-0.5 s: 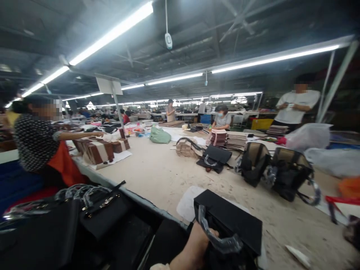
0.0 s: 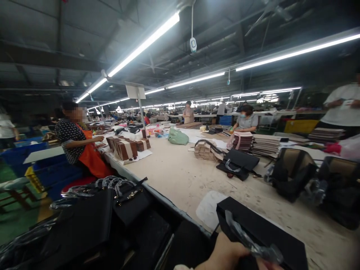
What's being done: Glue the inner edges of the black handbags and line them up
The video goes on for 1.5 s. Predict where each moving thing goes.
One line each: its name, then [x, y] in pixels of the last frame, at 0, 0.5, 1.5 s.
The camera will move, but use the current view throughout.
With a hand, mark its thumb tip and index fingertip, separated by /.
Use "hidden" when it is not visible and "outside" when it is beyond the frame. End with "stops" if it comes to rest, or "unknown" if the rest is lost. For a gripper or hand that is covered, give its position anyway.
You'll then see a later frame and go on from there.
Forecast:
black handbag with plastic-wrapped handles: [259, 236] [268, 239] [262, 252]
left hand: [257, 255]/[250, 236] [258, 248]/[257, 235] [255, 226]/[250, 219]

